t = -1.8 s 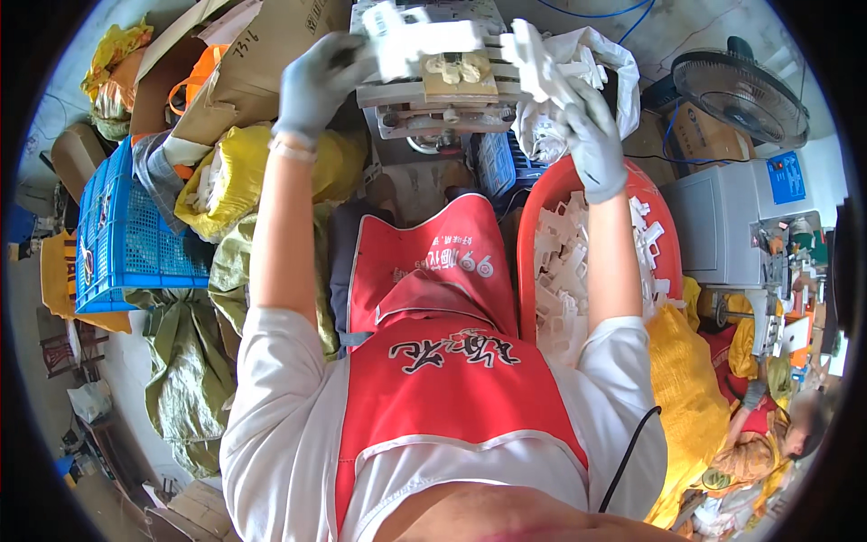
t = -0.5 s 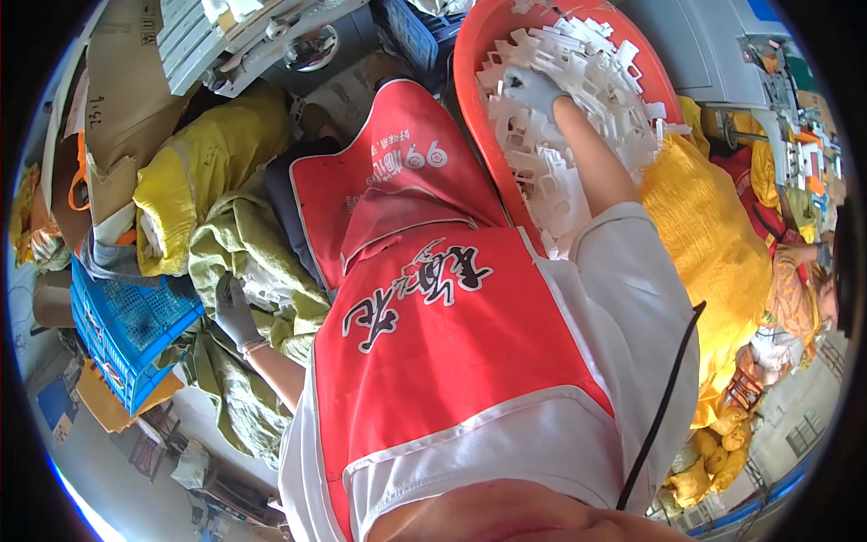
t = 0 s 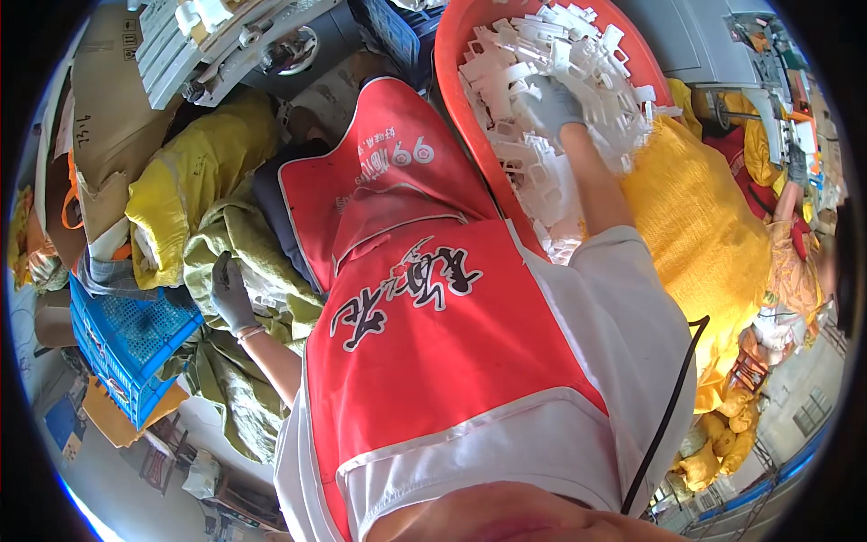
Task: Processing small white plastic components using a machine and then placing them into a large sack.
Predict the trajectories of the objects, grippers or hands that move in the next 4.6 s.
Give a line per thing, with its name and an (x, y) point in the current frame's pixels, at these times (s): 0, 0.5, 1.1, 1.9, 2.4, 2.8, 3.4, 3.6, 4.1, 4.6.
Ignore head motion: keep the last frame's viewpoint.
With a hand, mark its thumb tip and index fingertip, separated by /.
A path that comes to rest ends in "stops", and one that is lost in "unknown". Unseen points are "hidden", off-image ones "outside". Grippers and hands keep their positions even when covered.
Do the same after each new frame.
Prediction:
white plastic toy gun part: (207, 12) (207, 12) outside (195, 253) hidden hidden hidden hidden hidden hidden
white plastic toy gun part: hidden (493, 75) outside (202, 7) (202, 7) (202, 7) (202, 7) outside (152, 194) hidden
white plastic toy gun part: hidden hidden hidden hidden hidden (525, 99) outside outside outside (204, 2)
left hand: (229, 262)/(228, 256) (204, 193)/(199, 182) (170, 32)/(157, 17) (207, 285)/(201, 283) (223, 324)/(220, 323) (194, 234)/(188, 226) (204, 28)/(190, 7) (187, 31)/(172, 14) (173, 226)/(161, 218) (205, 322)/(204, 315)
right hand: (527, 96)/(534, 83) (509, 90)/(507, 74) outside (483, 40)/(482, 30) (480, 73)/(470, 57) (534, 97)/(536, 83) (535, 23)/(534, 7) outside outside (541, 62)/(544, 52)

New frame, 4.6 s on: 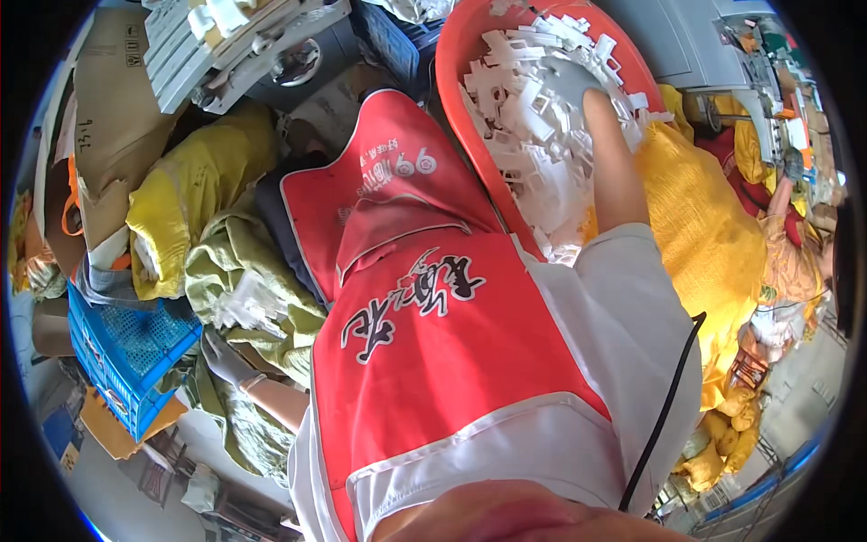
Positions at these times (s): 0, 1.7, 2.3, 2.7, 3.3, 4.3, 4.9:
white plastic toy gun part: (224, 15) (224, 15) (138, 179) (200, 232) hidden hidden hidden
white plastic toy gun part: hidden outside outside outside (233, 7) (233, 7) (204, 7)
white plastic toy gun part: hidden hidden hidden hidden hidden (502, 83) outside
left hand: (207, 331)/(206, 325) (214, 24)/(192, 6) (157, 212)/(144, 205) (201, 270)/(192, 266) (214, 298)/(210, 292) (160, 109)/(155, 95) (188, 62)/(168, 45)
right hand: (539, 73)/(541, 64) (508, 25)/outside outside outside (497, 77)/(496, 72) (517, 105)/(514, 90) outside

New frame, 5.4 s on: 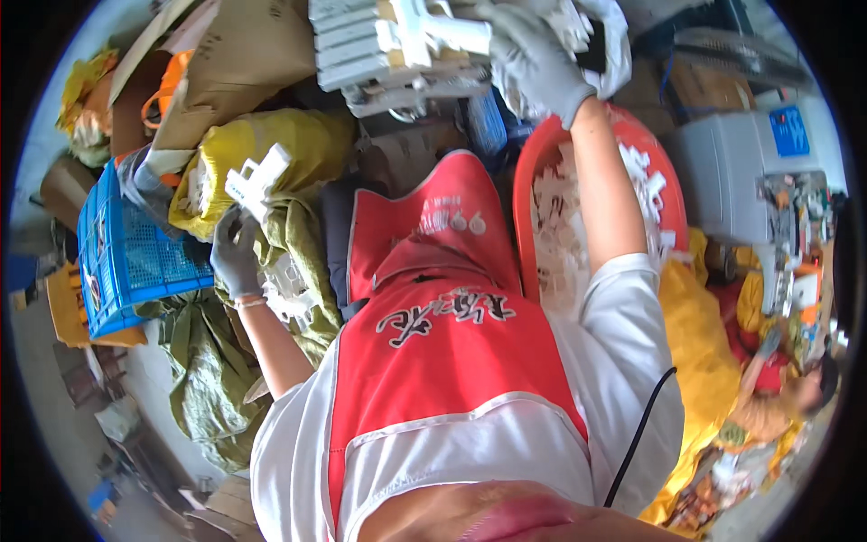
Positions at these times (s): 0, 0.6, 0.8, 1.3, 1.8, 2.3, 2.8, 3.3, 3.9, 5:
white plastic toy gun part: (427, 31) (426, 31) (426, 31) (426, 31) (426, 31) (426, 31) (286, 99) hidden hidden hidden
white plastic toy gun part: hidden hidden (580, 177) (494, 205) (478, 161) (567, 100) (417, 20) (428, 37) stops
white plastic toy gun part: hidden hidden hidden hidden hidden hidden hidden hidden (570, 193) (567, 173)
left hand: (245, 220)/(234, 213) (280, 222)/(278, 214) (294, 221)/(292, 212) (444, 212)/(437, 175) (456, 171)/(460, 160) (389, 45)/(381, 17) (265, 134)/(254, 123) (230, 258)/(225, 253) (281, 218)/(279, 211) (386, 45)/(379, 16)
right hand: (498, 45)/(488, 18) (587, 206)/(603, 195) (577, 208)/(585, 191) (519, 194)/(507, 176) (482, 206)/(501, 163) (580, 135)/(572, 114) (470, 43)/(455, 14) (582, 170)/(584, 159) (586, 189)/(594, 180) (589, 198)/(589, 183)

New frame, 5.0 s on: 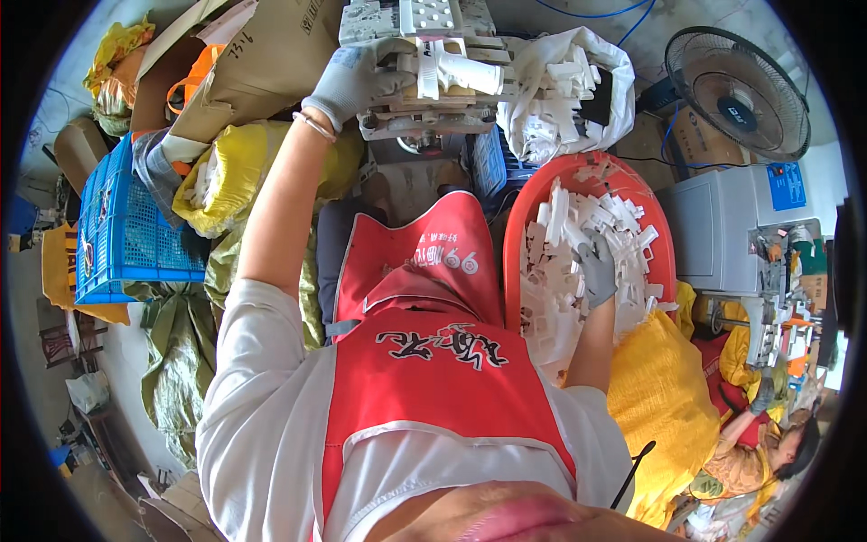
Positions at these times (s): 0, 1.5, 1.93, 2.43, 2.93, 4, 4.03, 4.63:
white plastic toy gun part: (561, 221) (447, 70) (447, 70) (447, 70) (447, 70) hidden hidden hidden
white plastic toy gun part: hidden hidden (581, 244) (572, 272) (580, 181) (443, 75) stops
left hand: (406, 77)/(404, 49) (252, 233)/(250, 225) (296, 206)/(295, 196) (317, 139)/(320, 124) (406, 74)/(404, 50) (220, 247)/(218, 240) (224, 242)/(223, 236) (292, 222)/(293, 214)
right hand: (580, 248)/(583, 233) (571, 267)/(579, 255) (604, 239)/(609, 239) (580, 276)/(588, 260) (602, 218)/(602, 205) (580, 248)/(584, 239) (579, 262)/(582, 253) (540, 268)/(538, 260)

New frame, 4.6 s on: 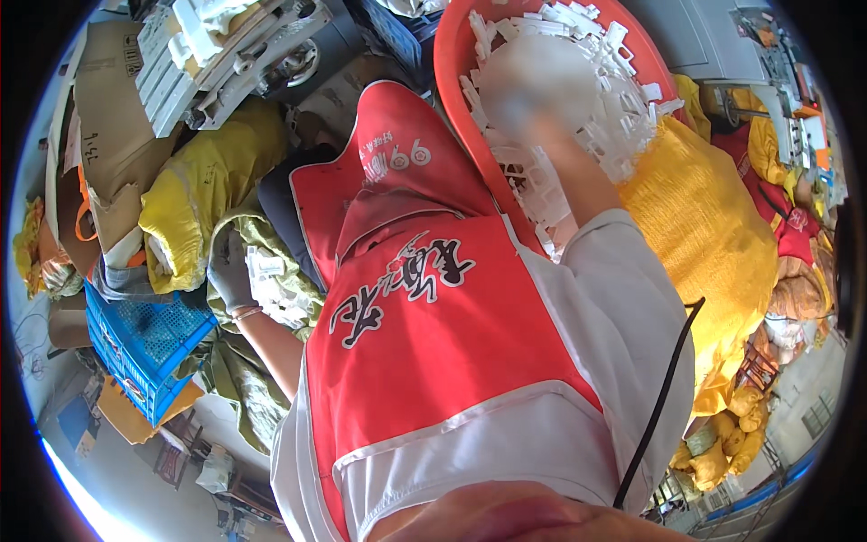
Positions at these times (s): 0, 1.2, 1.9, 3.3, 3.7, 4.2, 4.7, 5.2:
white plastic toy gun part: (203, 30) (203, 30) (177, 244) hidden hidden hidden hidden hidden
white plastic toy gun part: hidden (478, 15) (203, 22) (206, 22) (206, 22) (168, 37) (184, 245) hidden
white plastic toy gun part: hidden hidden hidden (500, 53) (484, 39) outside (205, 20) (210, 21)
left hand: (231, 235)/(229, 225) (195, 47)/(178, 26) (192, 268)/(185, 265) (184, 194)/(177, 181) (177, 87)/(153, 68) (168, 74)/(148, 61) (199, 274)/(191, 270) (217, 261)/(214, 257)
right hand: (508, 112)/(503, 104) (529, 45)/(524, 23) outside (526, 63)/(511, 60) (511, 45)/(492, 31) outside outside (547, 105)/(541, 95)

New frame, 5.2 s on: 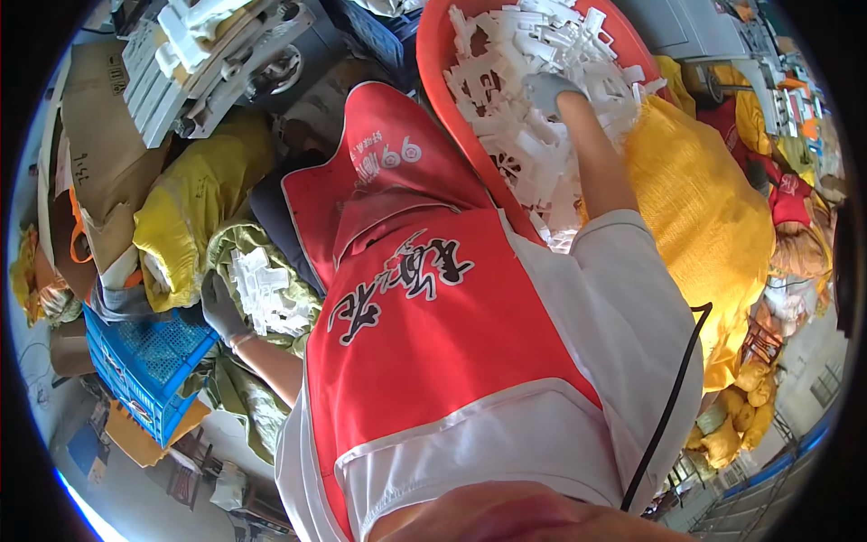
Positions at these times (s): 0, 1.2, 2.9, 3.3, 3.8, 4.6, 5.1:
white plastic toy gun part: (194, 33) (194, 33) (204, 246) hidden hidden hidden hidden
white plastic toy gun part: hidden hidden (176, 48) (175, 51) (175, 51) (175, 51) (124, 93)
white plastic toy gun part: hidden hidden hidden hidden hidden (508, 33) outside
left hand: (215, 277)/(211, 273) (190, 213)/(183, 203) (212, 283)/(202, 278) (227, 339)/(222, 337) (223, 282)/(221, 274) (161, 92)/(142, 74) (137, 138)/(123, 128)
right hand: (531, 96)/(524, 87) (525, 88)/(529, 78) outside (482, 24)/(483, 16) (496, 77)/(496, 69) (532, 46)/(533, 31) outside

